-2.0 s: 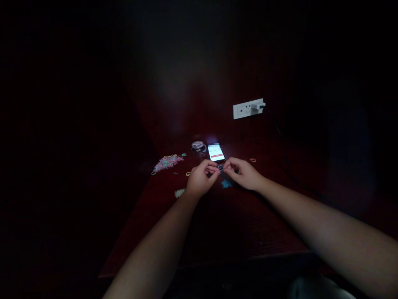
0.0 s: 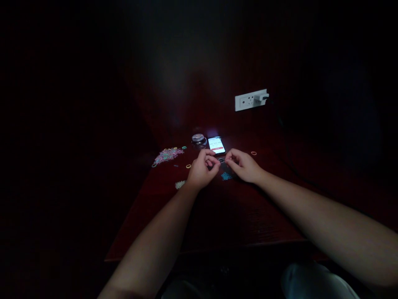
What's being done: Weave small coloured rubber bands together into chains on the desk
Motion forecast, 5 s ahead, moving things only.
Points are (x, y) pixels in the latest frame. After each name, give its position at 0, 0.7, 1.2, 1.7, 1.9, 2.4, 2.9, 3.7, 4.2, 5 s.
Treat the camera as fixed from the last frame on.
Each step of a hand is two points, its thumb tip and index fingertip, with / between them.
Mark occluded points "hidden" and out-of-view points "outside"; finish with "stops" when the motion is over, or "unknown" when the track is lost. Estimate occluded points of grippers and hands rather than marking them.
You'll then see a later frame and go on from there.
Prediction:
pink rubber band: (223, 162) (229, 154) (223, 164) stops
left hand: (219, 164)/(215, 155) (217, 164)/(217, 157) (220, 165)/(222, 164) (220, 166)/(220, 165) (220, 166)/(220, 164) (220, 166)/(221, 165) (221, 167)/(221, 166) (219, 163)/(219, 167) (218, 163)/(219, 171) (220, 165)/(218, 172)
right hand: (226, 161)/(228, 163) (231, 154)/(233, 156) (225, 163)/(227, 164) (225, 163)/(227, 166) (226, 162)/(227, 165) (225, 162)/(230, 170) (225, 162)/(230, 171) (223, 165)/(226, 169) stops

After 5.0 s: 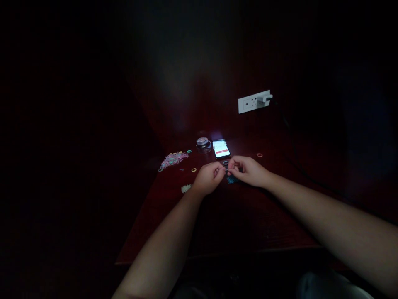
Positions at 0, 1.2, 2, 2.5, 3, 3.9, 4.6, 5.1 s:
pink rubber band: (226, 169) (226, 170) (227, 172) (209, 178) (208, 182) hidden hidden hidden
blue rubber band: (182, 169) (182, 169) (182, 169) hidden hidden hidden (228, 167) (228, 169)
left hand: (225, 169)/(223, 175) (225, 170)/(225, 170) (225, 172)/(225, 173) (209, 178)/(210, 177) (205, 183)/(209, 179) (183, 170)/(182, 170) (226, 171)/(227, 168) (226, 172)/(226, 168)

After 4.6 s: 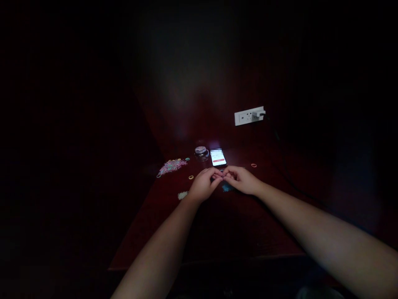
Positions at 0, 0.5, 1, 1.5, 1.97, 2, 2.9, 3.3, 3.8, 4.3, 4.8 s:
blue rubber band: (223, 175) (223, 178) (225, 176) (222, 178) (221, 179) (221, 179) (222, 179) (222, 179) (221, 188) (224, 187) hidden
left hand: (222, 179)/(223, 177) (221, 180)/(221, 176) (218, 180)/(218, 173) (220, 180)/(222, 180) (220, 181)/(221, 181) (220, 181)/(222, 181) (220, 181)/(221, 181) (220, 182)/(221, 182) (219, 188)/(220, 188) (220, 187)/(223, 186) (219, 187)/(222, 182)

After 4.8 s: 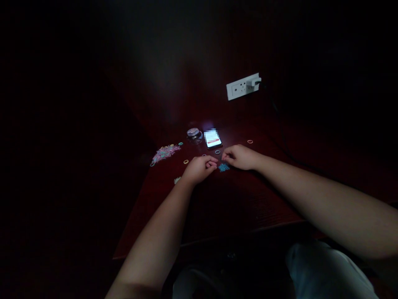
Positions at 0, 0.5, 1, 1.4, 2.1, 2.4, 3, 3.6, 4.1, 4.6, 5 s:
small clump of pastel rubber bands: hidden hidden hidden hidden hidden hidden (165, 156) (168, 168) stops
left hand: (215, 168)/(218, 163) (217, 171)/(220, 164) (218, 171)/(220, 165) (214, 166)/(215, 159) (167, 160)/(170, 155) (170, 156)/(167, 151) (167, 156)/(168, 157) (164, 169)/(165, 165) (167, 171)/(167, 162) (172, 170)/(174, 164) (170, 170)/(168, 158)

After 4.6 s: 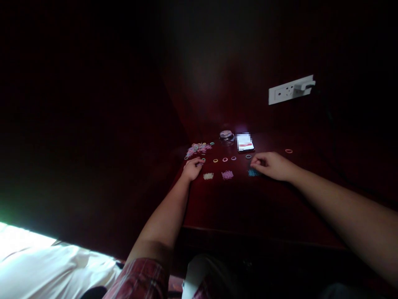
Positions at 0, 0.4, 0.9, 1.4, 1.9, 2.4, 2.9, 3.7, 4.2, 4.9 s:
left hand: (202, 166)/(204, 161) (201, 165)/(200, 155) (199, 163)/(197, 157) (198, 160)/(197, 159) (197, 159)/(197, 158) (196, 162)/(195, 159) (198, 162)/(195, 159) (202, 164)/(203, 161) stops

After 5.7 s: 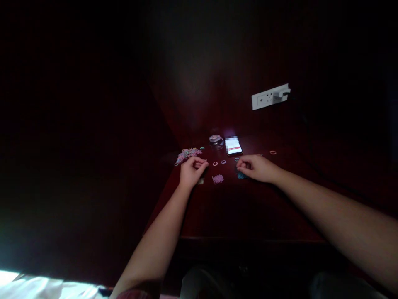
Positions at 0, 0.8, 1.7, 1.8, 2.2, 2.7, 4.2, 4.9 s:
purple rubber band: (207, 164) (238, 164) (238, 167) (238, 167) (238, 167) (238, 166) stops
left hand: (208, 163)/(204, 163) (239, 167)/(234, 162) (236, 170)/(235, 155) (236, 170)/(235, 155) (235, 170)/(235, 157) (235, 167)/(237, 162) (237, 166)/(238, 164) (236, 165)/(236, 165)

